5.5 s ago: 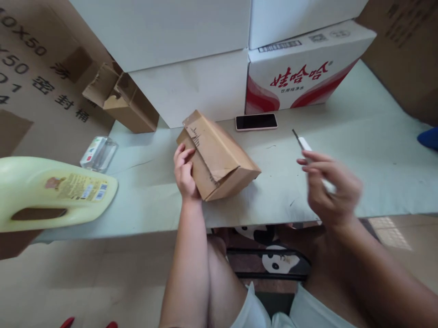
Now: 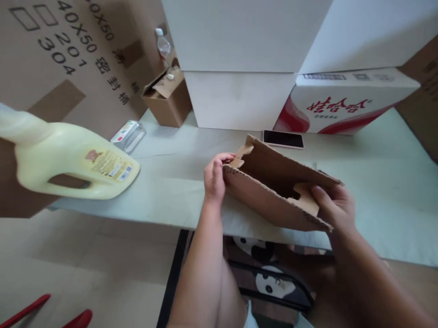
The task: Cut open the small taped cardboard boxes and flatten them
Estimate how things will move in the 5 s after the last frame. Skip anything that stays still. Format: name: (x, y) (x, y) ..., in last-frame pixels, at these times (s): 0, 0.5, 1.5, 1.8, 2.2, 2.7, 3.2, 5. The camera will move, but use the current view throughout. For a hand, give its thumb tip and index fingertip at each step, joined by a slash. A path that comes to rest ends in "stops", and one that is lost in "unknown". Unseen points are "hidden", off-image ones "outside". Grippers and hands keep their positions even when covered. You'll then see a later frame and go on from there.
small brown cardboard box: (281, 185) (284, 189) (299, 152) (281, 175) (266, 189) (270, 190) (268, 192) (288, 179)
white utility knife: (314, 173) (314, 173) (314, 173) (314, 173) (315, 180) (353, 170) (315, 199) (354, 176)
left hand: (210, 160)/(233, 162) (247, 161)/(250, 155) (261, 178)/(258, 191) (239, 158)/(235, 154) (239, 160)/(235, 153) (241, 160)/(237, 155) (243, 161)/(240, 156) (243, 157)/(241, 156)
right hand: (309, 185)/(314, 175) (324, 197)/(311, 194) (327, 188)/(319, 170) (312, 191)/(299, 188) (308, 187)/(310, 176) (331, 201)/(334, 172) (303, 202)/(293, 187) (309, 211)/(303, 180)

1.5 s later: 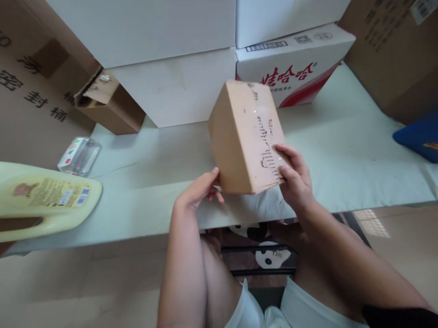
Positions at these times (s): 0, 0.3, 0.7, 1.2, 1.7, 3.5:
small brown cardboard box: (246, 137) (230, 165) (226, 181) (227, 181) (224, 184) (243, 166)
white utility knife: (276, 153) (276, 153) (279, 158) (288, 145) (252, 185) (285, 153)
left hand: (221, 170)/(224, 183) (191, 156)/(191, 152) (192, 158)/(188, 152) (193, 158)/(190, 153) (196, 158)/(194, 153) (196, 154)/(199, 153)
right hand: (276, 167)/(269, 150) (263, 174)/(254, 173) (273, 166)/(275, 155) (275, 181)/(274, 151) (244, 190)/(232, 178) (264, 193)/(260, 162)

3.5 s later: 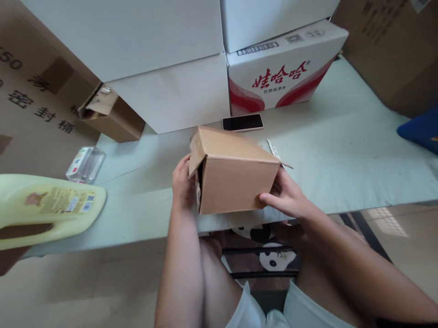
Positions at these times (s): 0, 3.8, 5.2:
small brown cardboard box: (234, 170) outside hidden
small brown cardboard box: (113, 115) (113, 115) (102, 125)
left hand: (190, 159)/(194, 158) (165, 167)/(178, 164) (130, 187)/(128, 186)
right hand: (257, 197)/(253, 165) outside (116, 140)/(109, 121)

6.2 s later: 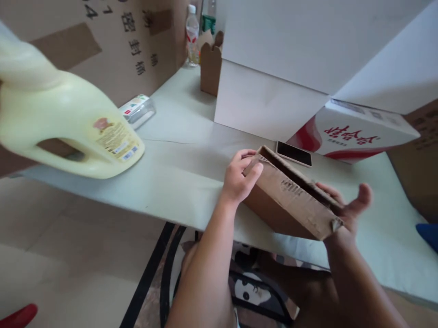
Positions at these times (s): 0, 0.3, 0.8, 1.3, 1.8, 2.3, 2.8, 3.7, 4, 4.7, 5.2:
small brown cardboard box: (291, 196) (317, 190) (324, 178) (386, 166) (367, 174) (364, 173) (353, 177) (334, 189) (335, 185) hidden hidden
white utility knife: (333, 192) (333, 192) (333, 192) (333, 192) (333, 192) (333, 192) (333, 192) (328, 204) (378, 208) (366, 220) (437, 225)
left hand: (261, 164)/(263, 167) (263, 159)/(270, 158) (252, 153)/(249, 145) (271, 165)/(266, 171) (269, 174)/(266, 178) unknown
right hand: (318, 205)/(347, 185) (337, 214)/(318, 200) (326, 201)/(312, 193) (338, 219)/(341, 186) (337, 207)/(337, 192) (310, 215)/(310, 196) (339, 206)/(329, 193) (327, 217)/(323, 218) (378, 233)/(374, 218) (359, 247)/(357, 242) (411, 249)/(418, 239)

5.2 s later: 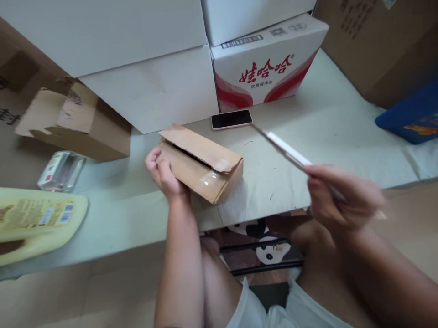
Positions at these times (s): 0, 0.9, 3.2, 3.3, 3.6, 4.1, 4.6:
small brown cardboard box: hidden (224, 151) (218, 156) (220, 154) (286, 138) (398, 16) hidden
white utility knife: (291, 153) hidden hidden hidden hidden (266, 164) (266, 164)
right hand: (302, 179)/(290, 173) (252, 178)/(254, 158) (282, 153)/(277, 147) (267, 175)/(266, 173) (313, 174)/(319, 179) (364, 85)/(379, 86) (224, 136)/(227, 134)

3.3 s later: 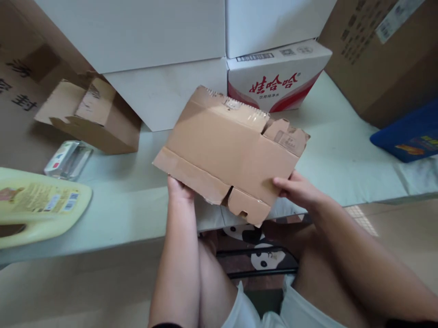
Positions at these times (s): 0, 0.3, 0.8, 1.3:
small brown cardboard box: (229, 155) (292, 145) (394, 52) hidden
right hand: (273, 177)/(271, 177) (316, 179)/(320, 185) (363, 105)/(376, 108) (233, 139)/(235, 137)

